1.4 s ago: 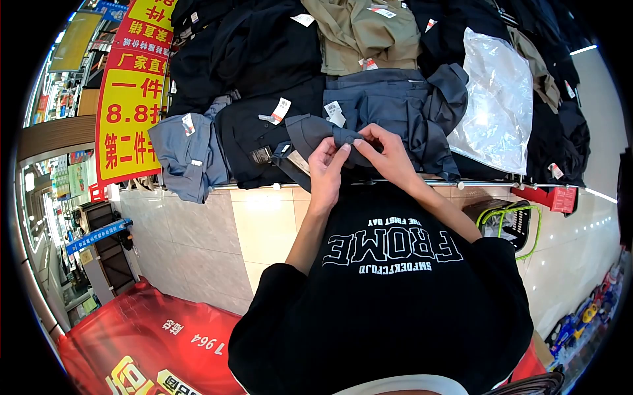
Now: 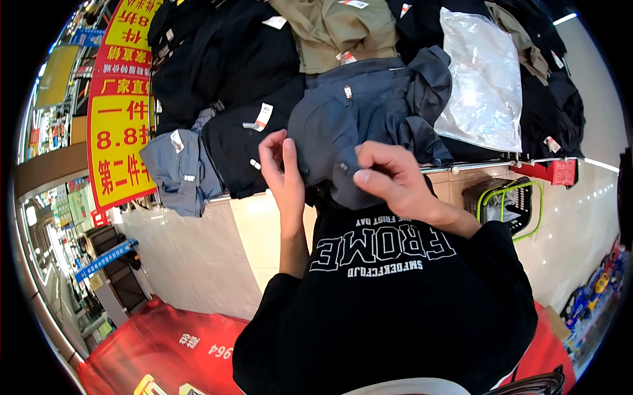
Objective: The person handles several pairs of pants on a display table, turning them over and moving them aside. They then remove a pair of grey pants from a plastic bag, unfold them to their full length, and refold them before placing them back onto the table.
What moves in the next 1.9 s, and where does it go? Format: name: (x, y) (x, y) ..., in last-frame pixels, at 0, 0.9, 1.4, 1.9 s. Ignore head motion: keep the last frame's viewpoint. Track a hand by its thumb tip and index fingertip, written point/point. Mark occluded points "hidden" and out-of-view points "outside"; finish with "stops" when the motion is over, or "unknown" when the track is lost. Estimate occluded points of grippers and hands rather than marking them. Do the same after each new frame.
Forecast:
dark blue-grey pants: (331, 143) (295, 201) (278, 175) (271, 126)
left hand: (288, 142)/(288, 135) (197, 281)/(203, 246) (101, 252)/(102, 250) (148, 170)/(156, 161)
right hand: (356, 177)/(370, 180) (346, 169)/(333, 127) (395, 146)/(410, 135) (393, 112)/(406, 55)

